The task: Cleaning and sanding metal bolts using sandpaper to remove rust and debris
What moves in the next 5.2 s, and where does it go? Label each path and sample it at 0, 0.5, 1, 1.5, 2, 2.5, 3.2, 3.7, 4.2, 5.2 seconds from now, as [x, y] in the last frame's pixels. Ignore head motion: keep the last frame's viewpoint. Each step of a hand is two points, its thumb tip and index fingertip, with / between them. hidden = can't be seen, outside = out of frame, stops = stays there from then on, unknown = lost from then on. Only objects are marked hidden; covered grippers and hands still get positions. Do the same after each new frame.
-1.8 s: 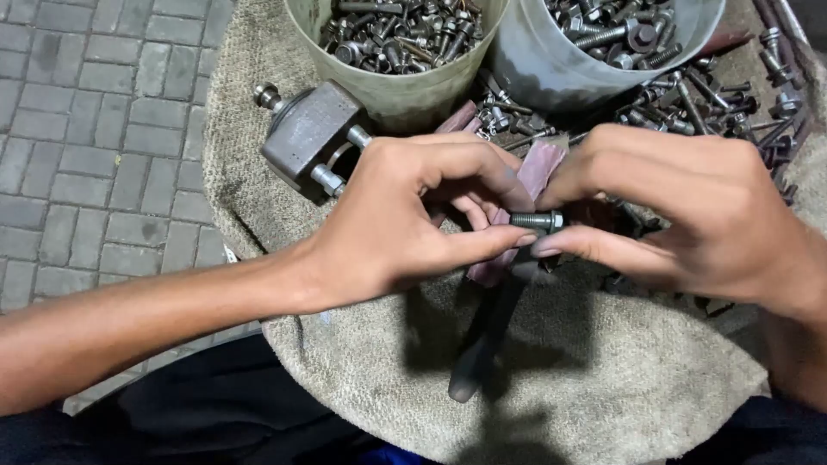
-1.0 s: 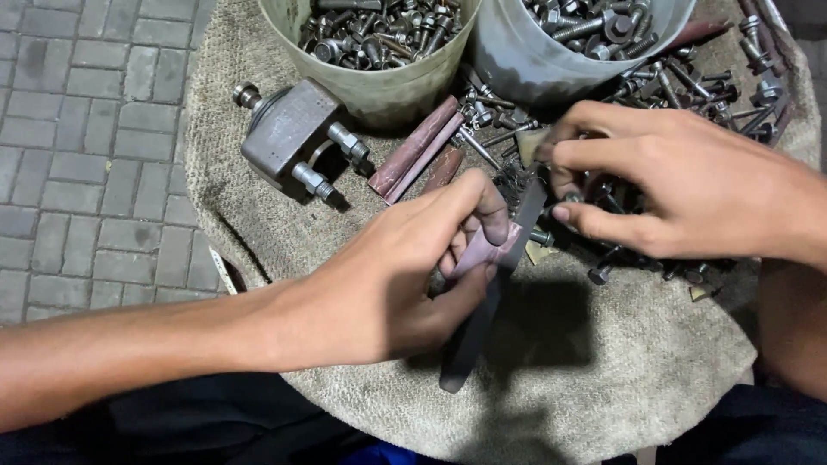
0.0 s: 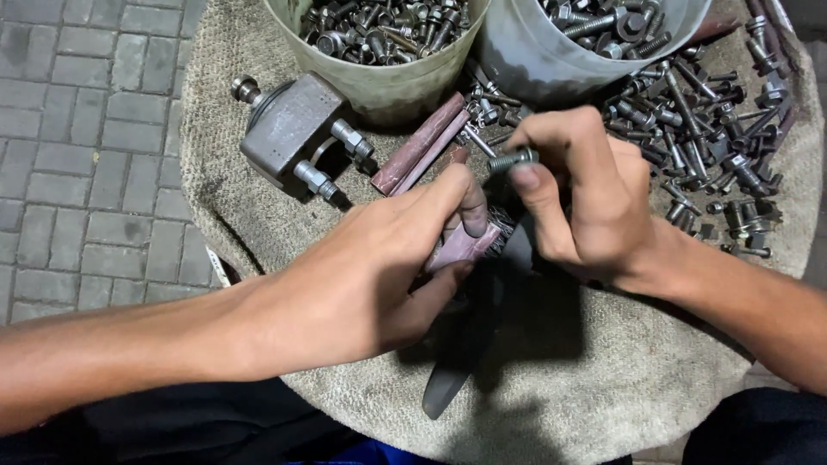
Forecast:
flanged metal bolt: [513, 160] [437, 110] [447, 95] [567, 118] [577, 185] [586, 245] hidden hidden [569, 147] [509, 260]
folded pink sandpaper sheet: [465, 245] [488, 248] [518, 291] [503, 275] [503, 268] [525, 281] [497, 253] [492, 245] [502, 240] [488, 247]
dark flat metal file: [478, 300] [463, 304] [466, 325] [487, 301] [485, 298] [485, 298] [485, 298] [485, 298] [482, 297] [470, 304]
left hand: [462, 273]/[474, 231] [489, 276]/[490, 215] [555, 310]/[534, 275] [524, 276]/[506, 232] [524, 261]/[503, 212] [527, 267]/[515, 208] [502, 246]/[511, 179] [480, 280]/[520, 248] [460, 379]/[505, 284] [433, 416]/[508, 303]
right hand: [521, 161]/[516, 141] [450, 95]/[464, 100] [462, 78]/[485, 97] [573, 104]/[592, 126] [544, 246]/[582, 268] [552, 293]/[569, 303] [519, 264]/[578, 298] [515, 256]/[593, 255] [571, 158]/[548, 102] [505, 279]/[502, 245]

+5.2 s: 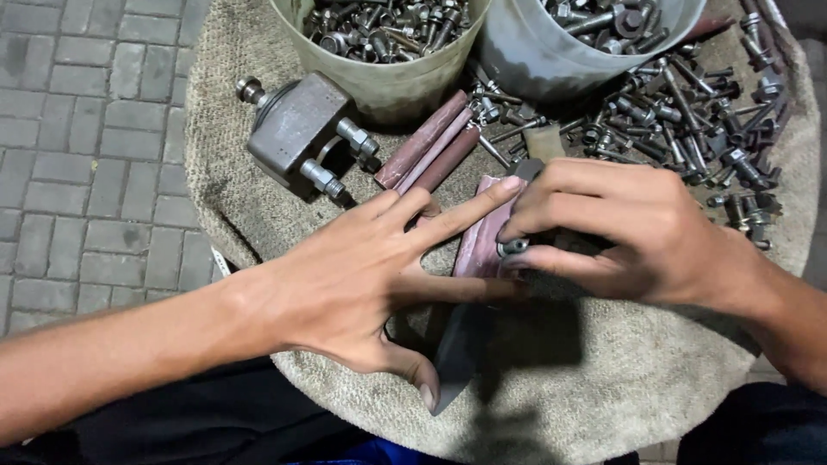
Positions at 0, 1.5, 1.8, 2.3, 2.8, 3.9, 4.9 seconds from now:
flanged metal bolt: [513, 247] hidden hidden [508, 254] [513, 231] [518, 195] [508, 216]
left hand: [440, 404]/[512, 291] [430, 401]/[491, 307] [438, 396]/[492, 314] [437, 375]/[498, 305] [442, 370]/[516, 301] [452, 377]/[521, 299] [447, 315]/[518, 285]
right hand: [509, 266]/[505, 232] [507, 273]/[496, 278] [505, 303]/[490, 267] [524, 231]/[506, 244] [523, 236]/[511, 218] [516, 206]/[522, 184] [520, 198]/[504, 204]

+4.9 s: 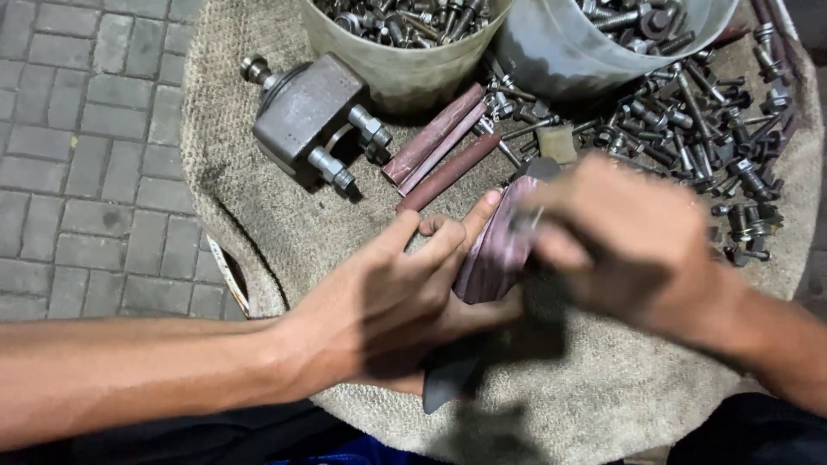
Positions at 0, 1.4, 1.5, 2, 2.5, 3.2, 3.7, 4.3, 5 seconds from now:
flanged metal bolt: [525, 220] [538, 228] [526, 250] [525, 233] [541, 188] [542, 194] [524, 246] [526, 223] [524, 249]
left hand: [454, 318]/[528, 290] [477, 337]/[537, 282] [472, 346]/[524, 286] [474, 342]/[530, 278] [485, 324]/[525, 285] [463, 343]/[521, 295] [470, 341]/[521, 287] [473, 353]/[535, 292] [471, 341]/[534, 284]
right hand: [538, 202]/[520, 207] [544, 223]/[529, 214] [524, 262]/[521, 253] [518, 261]/[524, 228] [534, 207]/[546, 186] [540, 204]/[548, 192] [535, 235]/[527, 252] [531, 230]/[529, 216] [529, 233]/[528, 231]

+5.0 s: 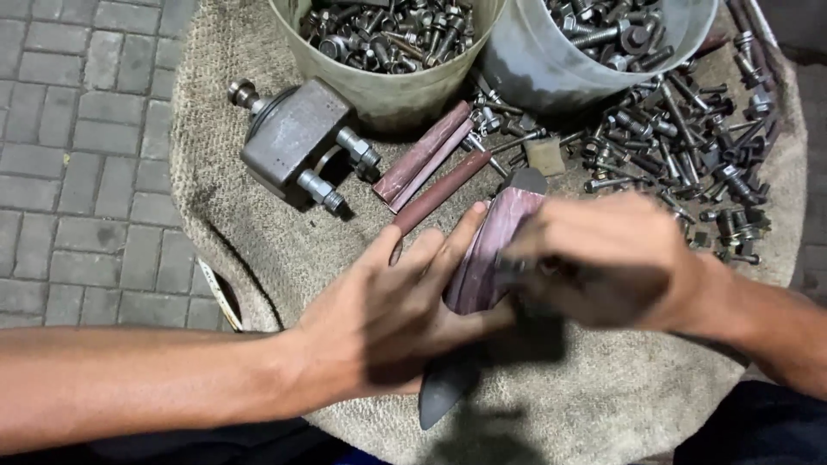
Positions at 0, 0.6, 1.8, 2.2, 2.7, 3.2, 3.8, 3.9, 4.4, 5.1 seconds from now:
flanged metal bolt: [516, 266] [511, 281] [514, 271] [535, 199] [513, 270] [523, 243] [535, 210] [537, 205] [525, 263] [539, 197]
left hand: [466, 357]/[527, 300] [469, 346]/[529, 303] [470, 332]/[522, 297] [467, 349]/[527, 304] [468, 326]/[521, 300] [464, 346]/[519, 302] [466, 356]/[518, 307] [455, 352]/[527, 312] [471, 353]/[521, 302] [463, 357]/[532, 309]
right hand: [521, 250]/[519, 249] [514, 284]/[512, 282] [526, 276]/[508, 266] [541, 209]/[542, 201] [524, 262]/[511, 270] [526, 262]/[514, 280] [510, 292]/[502, 277] [547, 210]/[543, 206] [532, 261]/[526, 277] [550, 200]/[541, 189]

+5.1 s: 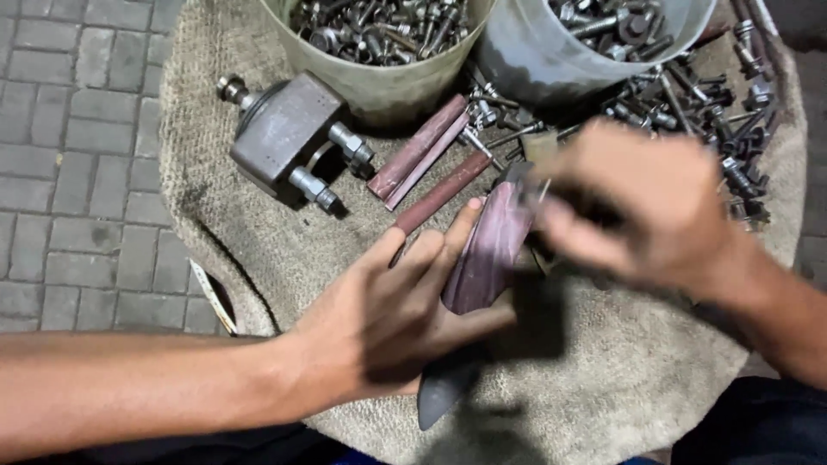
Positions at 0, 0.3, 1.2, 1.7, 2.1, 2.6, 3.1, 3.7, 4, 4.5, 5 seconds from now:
flanged metal bolt: [534, 192] [524, 221] [511, 243] [503, 256] [507, 244] [509, 255] [512, 268] [513, 254] [513, 247] [515, 234] [509, 262]
left hand: [459, 356]/[528, 307] [459, 334]/[521, 298] [476, 334]/[511, 296] [468, 316]/[497, 298] [475, 330]/[508, 291] [481, 328]/[493, 299] [477, 324]/[506, 292] [478, 330]/[513, 301] [480, 344]/[510, 298] [472, 314]/[513, 288] [478, 317]/[504, 283]
right hand: [545, 196]/[536, 185] [529, 224]/[518, 218] [519, 264]/[494, 286] [514, 249]/[498, 256] [511, 265]/[521, 241] [525, 276]/[503, 281] [522, 267]/[517, 278] [511, 298]/[499, 283] [510, 277]/[508, 288] [505, 259]/[513, 215] [516, 279]/[501, 251]

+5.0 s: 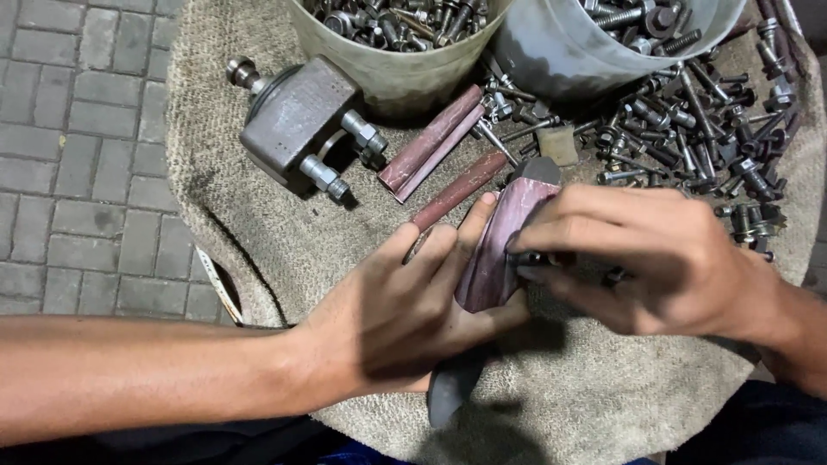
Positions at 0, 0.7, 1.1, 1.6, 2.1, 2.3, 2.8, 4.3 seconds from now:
flanged metal bolt: [527, 258] [537, 262] [540, 216] [541, 213] [543, 215] [541, 211] [547, 207] [537, 241]
left hand: [490, 313]/[520, 280] [503, 331]/[544, 283] [500, 327]/[539, 283] [489, 320]/[537, 289] [503, 340]/[550, 285] [496, 332]/[534, 287] [486, 326]/[526, 294] [463, 362]/[542, 292]
right hand: [534, 276]/[519, 247] [558, 264]/[528, 264] [543, 233]/[537, 202] [544, 230]/[537, 206] [542, 231]/[537, 205] [540, 232]/[539, 204] [558, 230]/[554, 215] [550, 256]/[538, 244]

